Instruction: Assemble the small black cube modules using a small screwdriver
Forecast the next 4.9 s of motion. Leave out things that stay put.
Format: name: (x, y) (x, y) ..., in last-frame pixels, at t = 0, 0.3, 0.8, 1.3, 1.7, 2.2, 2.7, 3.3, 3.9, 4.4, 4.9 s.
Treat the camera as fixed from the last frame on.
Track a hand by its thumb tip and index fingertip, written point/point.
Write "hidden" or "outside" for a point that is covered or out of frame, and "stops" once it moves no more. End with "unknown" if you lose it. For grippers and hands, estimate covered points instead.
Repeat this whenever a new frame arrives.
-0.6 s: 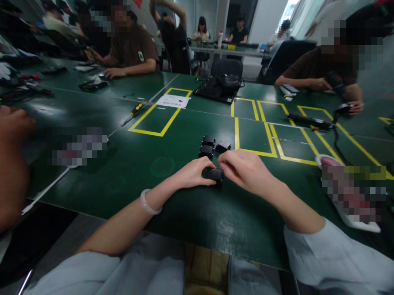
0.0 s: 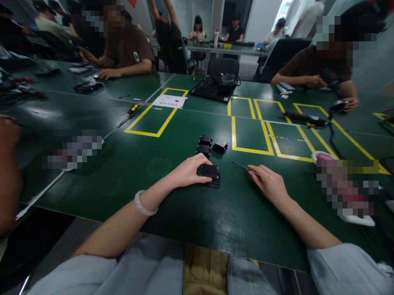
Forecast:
black module cover plate: (209, 170) (210, 171) (216, 171) (219, 170) (221, 168) (223, 168) (222, 170) (221, 171) (220, 172) (217, 177) (216, 181)
black module base: (213, 183) (213, 183) (213, 183) (213, 183) (213, 183) (212, 182) (155, 164) (119, 145) stops
left hand: (212, 179)/(213, 170) (213, 180)/(215, 170) (218, 178)/(222, 168) (220, 177)/(224, 167) (216, 183)/(222, 158) (210, 186)/(213, 174) (151, 169)/(155, 160) (109, 148)/(118, 139) (106, 142)/(118, 132) (207, 164)/(209, 161) (216, 178)/(215, 177)
right hand: (251, 174)/(248, 168) (247, 176)/(243, 167) (241, 173)/(241, 166) (224, 177)/(225, 165) (224, 177)/(226, 166) (227, 176)/(228, 166) (226, 178)/(226, 167) (225, 180)/(226, 168) (224, 181)/(224, 169) (223, 184)/(221, 172) (221, 186)/(218, 176)

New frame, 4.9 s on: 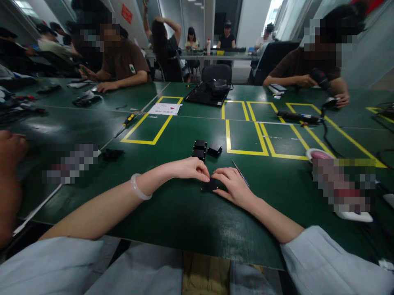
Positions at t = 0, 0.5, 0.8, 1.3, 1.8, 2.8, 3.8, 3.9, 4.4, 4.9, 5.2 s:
black module cover plate: (209, 185) (207, 187) (190, 181) (118, 171) (90, 172) (78, 179) (76, 180) stops
black cube module: (198, 155) (198, 155) (198, 155) (198, 155) (198, 155) (198, 155) (198, 155) (198, 155) (198, 155) (198, 156) (204, 163)
left hand: (209, 182)/(209, 181) (206, 184)/(207, 184) (189, 178)/(189, 178) (116, 171)/(116, 169) (84, 172)/(86, 168) (67, 181)/(72, 178) (63, 185)/(74, 177) (63, 184)/(74, 177) (136, 167)/(145, 157) (197, 158)/(200, 147) (203, 167)/(204, 158)
right hand: (214, 190)/(211, 180) (213, 194)/(208, 180) (214, 194)/(211, 179) (231, 179)/(229, 168) (231, 179)/(230, 169) (231, 179)/(230, 169) (232, 179)/(230, 169) (232, 179)/(230, 169) (233, 179)/(236, 167) (238, 178)/(244, 176) (242, 176)/(244, 177)

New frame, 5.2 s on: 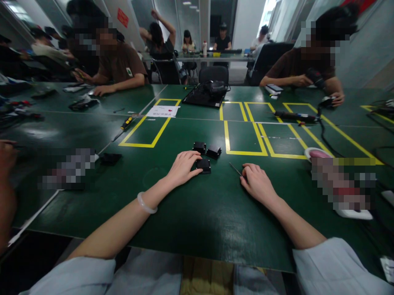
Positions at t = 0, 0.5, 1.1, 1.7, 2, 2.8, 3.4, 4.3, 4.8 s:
small screwdriver: (238, 171) (237, 170) (238, 164) (228, 166) (227, 167) (225, 167) (219, 168) (231, 167) (226, 172)
black cube module: (203, 166) (214, 182) (212, 181) (212, 180) (212, 180) (212, 180) (213, 180) (217, 182) (217, 182)
left hand: (203, 169)/(203, 160) (215, 187)/(215, 176) (213, 187)/(213, 176) (213, 186)/(212, 176) (213, 186)/(212, 176) (214, 186)/(214, 175) (214, 186)/(214, 175) (218, 187)/(218, 176) (219, 187)/(219, 176)
right hand: (242, 177)/(243, 178) (240, 173)/(241, 173) (236, 158)/(241, 163) (220, 162)/(225, 165) (220, 163)/(225, 166) (220, 162)/(223, 162) (219, 165)/(217, 164) (227, 165)/(228, 163) (227, 172)/(225, 173)

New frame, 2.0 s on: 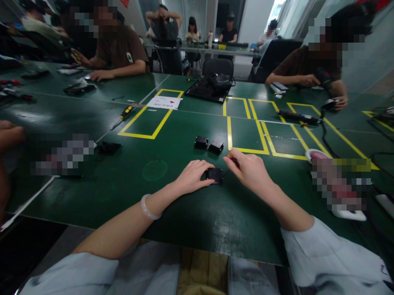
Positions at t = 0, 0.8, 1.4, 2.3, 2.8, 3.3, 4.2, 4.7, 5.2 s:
small screwdriver: (232, 163) (229, 163) (223, 164) (236, 163) (231, 168) (235, 163) (230, 165) (231, 163) (230, 166)
right hand: (226, 159)/(229, 162) (225, 157)/(227, 158) (224, 161)/(221, 159) (232, 161)/(233, 159) (232, 168)/(229, 169) (232, 158)/(227, 155) (232, 163)/(227, 162) stops

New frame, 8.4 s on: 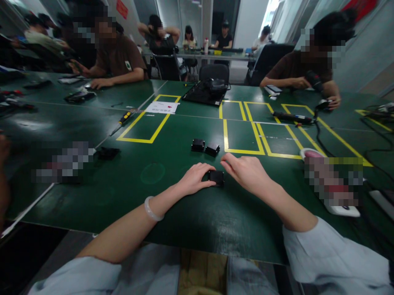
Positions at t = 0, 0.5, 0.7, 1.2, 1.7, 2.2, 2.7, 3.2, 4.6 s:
small screwdriver: (226, 166) (238, 166) (236, 164) (236, 165) (235, 166) (231, 164) (234, 167) stops
right hand: (222, 163)/(225, 163) (231, 162)/(232, 167) (230, 159)/(231, 163) (231, 166)/(232, 168) (230, 161)/(241, 168) (232, 161)/(226, 153) (235, 165)/(223, 156) (234, 164)/(229, 160) (234, 165)/(234, 164)

